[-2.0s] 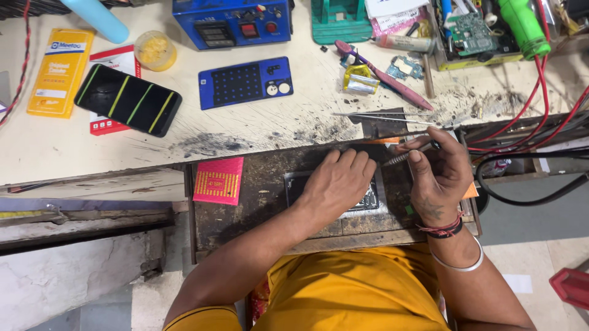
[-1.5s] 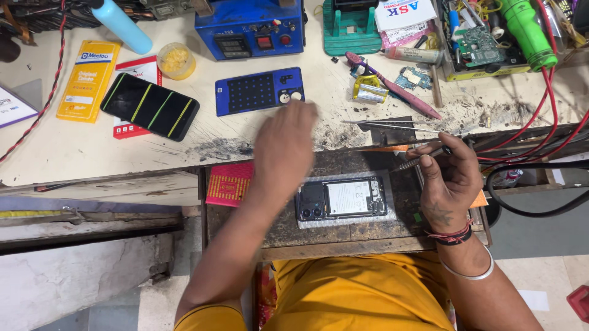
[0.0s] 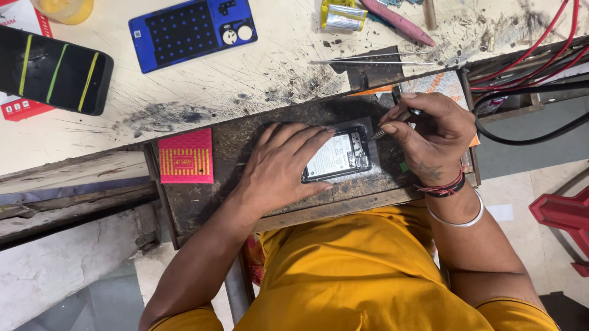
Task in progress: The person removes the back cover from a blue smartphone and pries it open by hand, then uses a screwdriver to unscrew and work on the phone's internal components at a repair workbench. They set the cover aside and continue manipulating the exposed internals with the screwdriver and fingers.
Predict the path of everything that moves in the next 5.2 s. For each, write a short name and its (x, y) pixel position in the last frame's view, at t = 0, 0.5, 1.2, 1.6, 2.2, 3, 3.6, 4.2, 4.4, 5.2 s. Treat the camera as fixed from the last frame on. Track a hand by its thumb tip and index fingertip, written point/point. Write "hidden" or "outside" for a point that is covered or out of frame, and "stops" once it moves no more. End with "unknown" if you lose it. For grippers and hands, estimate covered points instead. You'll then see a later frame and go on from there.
slim metal precision screwdriver: (391, 126) (388, 133) (376, 149) (369, 153) (370, 133) (374, 136) (370, 131) (368, 133) (368, 138) (377, 135)
left hand: (328, 190)/(327, 130) (326, 190)/(328, 131) (326, 190)/(326, 131) (328, 183)/(327, 123) (328, 178)/(329, 118) (328, 176)/(329, 116) (325, 176)/(327, 119) (326, 178)/(328, 120) (328, 179)/(327, 121) (330, 181)/(333, 129)
right hand: (385, 125)/(405, 98) (378, 132)/(392, 108) (382, 151)/(378, 145) (375, 154)/(371, 150) (381, 146)/(380, 136) (384, 138)/(381, 131) (379, 138)/(373, 127) (377, 134)/(369, 126) (373, 146)/(368, 135) (379, 144)/(378, 136)

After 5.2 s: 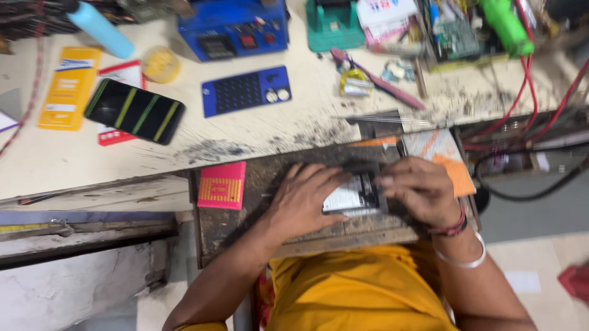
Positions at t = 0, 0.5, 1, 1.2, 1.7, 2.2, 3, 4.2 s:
slim metal precision screwdriver: (385, 180) (390, 178) (403, 173) (411, 168) (419, 162) (421, 160) (417, 159) (390, 185)
left hand: (344, 222)/(348, 175) (366, 209)/(368, 189) (360, 198)/(363, 193) (364, 196)/(362, 192) (366, 194)/(367, 189) (330, 149)/(334, 147) (259, 94)/(262, 85) (341, 228)/(344, 177)
right hand: (388, 189)/(386, 181) (394, 178)/(390, 165) (415, 169)/(418, 152) (425, 162)/(431, 148) (433, 157)/(442, 141) (437, 155)/(447, 137) (429, 153)/(437, 137) (387, 187)/(395, 171)

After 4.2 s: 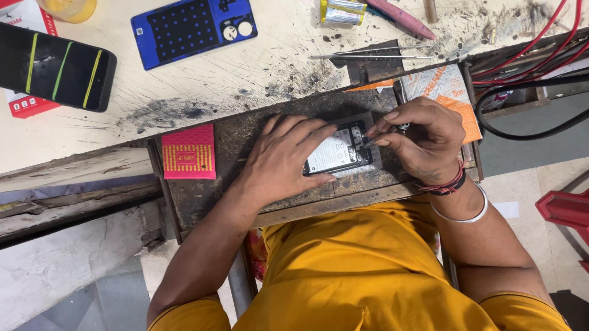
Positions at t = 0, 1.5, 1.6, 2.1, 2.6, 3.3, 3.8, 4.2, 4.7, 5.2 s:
slim metal precision screwdriver: (384, 134) (365, 131) (367, 136) (368, 135) (361, 133) (363, 132) (361, 131) (362, 129) (365, 136) (367, 130)
left hand: (330, 183)/(330, 127) (333, 170)/(336, 119) (333, 170)/(335, 120) (331, 169)/(334, 118) (330, 169)/(333, 120) (331, 169)/(334, 121) (332, 168)/(335, 121) (348, 160)/(344, 121) (356, 146)/(349, 131) (349, 141)/(348, 130)
right hand: (380, 138)/(390, 118) (379, 133)/(370, 126) (376, 140)/(371, 133) (378, 146)/(374, 143) (373, 142)/(365, 136) (373, 136)/(368, 130) (369, 140)/(364, 128) (370, 133)/(361, 123) (373, 144)/(368, 136) (370, 131)/(363, 120)

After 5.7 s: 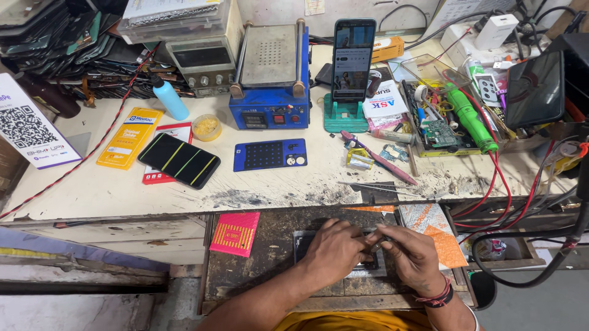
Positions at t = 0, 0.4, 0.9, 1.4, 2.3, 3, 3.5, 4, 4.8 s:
slim metal precision screwdriver: (377, 243) (385, 239) (402, 231) (405, 230) (404, 231) (403, 229) (402, 232) (402, 233) (398, 245)
left hand: (363, 261)/(363, 252) (367, 260)/(358, 249) (360, 251)/(359, 247) (366, 254)/(360, 246) (295, 153)/(287, 154) (286, 150)/(290, 147) (285, 158)/(295, 150) (286, 156)/(291, 151) (375, 267)/(373, 243)
right hand: (382, 243)/(378, 227) (393, 235)/(391, 219) (414, 226)/(416, 209) (421, 222)/(422, 205) (417, 222)/(418, 205) (415, 220)/(417, 203) (416, 222)/(419, 206) (417, 222)/(419, 206) (406, 240)/(417, 230)

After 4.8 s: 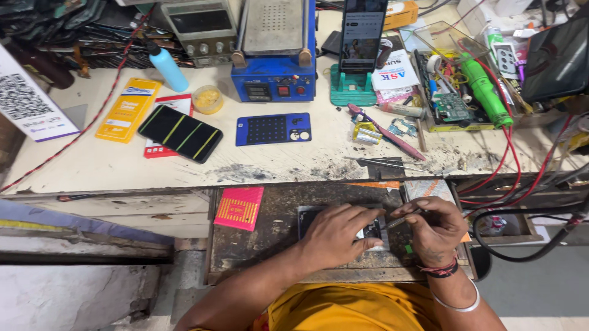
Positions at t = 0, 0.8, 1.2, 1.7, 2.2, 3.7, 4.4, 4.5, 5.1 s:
slim metal precision screwdriver: (402, 219) (415, 223) (411, 250) (410, 250) (397, 249) (377, 240) (384, 244) (384, 245) (376, 244)
left hand: (379, 240)/(378, 217) (360, 225)/(359, 219) (358, 234)/(357, 225) (358, 238)/(356, 228) (357, 236)/(356, 226) (350, 231)/(355, 216) (354, 230)/(355, 218) (354, 229)/(354, 219) (365, 262)/(364, 240)
right hand: (411, 214)/(422, 205) (417, 229)/(443, 208) (418, 251)/(434, 240) (417, 253)/(430, 241) (401, 258)/(403, 257) (379, 246)/(375, 243) (388, 249)/(387, 247) (389, 249)/(389, 247) (387, 245)/(383, 239)

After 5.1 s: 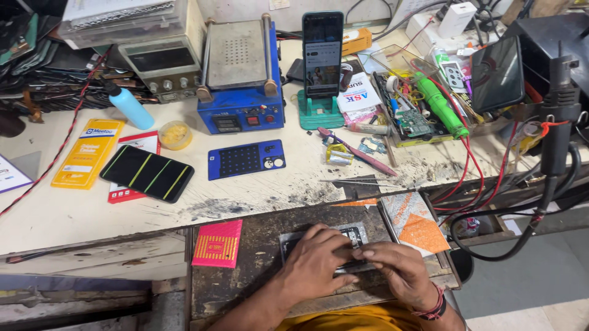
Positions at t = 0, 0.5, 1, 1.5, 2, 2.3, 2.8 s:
slim metal precision screwdriver: (363, 263) (364, 264) (367, 262) (370, 260) (372, 252) (381, 250) (398, 241)
left hand: (354, 283)/(351, 261) (357, 275)/(355, 263) (361, 266)/(356, 257) (365, 263)/(358, 257) (356, 264)/(358, 254) (360, 263)/(358, 256) (362, 257)/(357, 252)
right hand: (373, 263)/(369, 257) (373, 266)/(368, 260) (376, 271)/(375, 265) (376, 268)/(371, 262) (378, 253)/(374, 237) (389, 249)/(390, 232) (410, 239)/(418, 222)

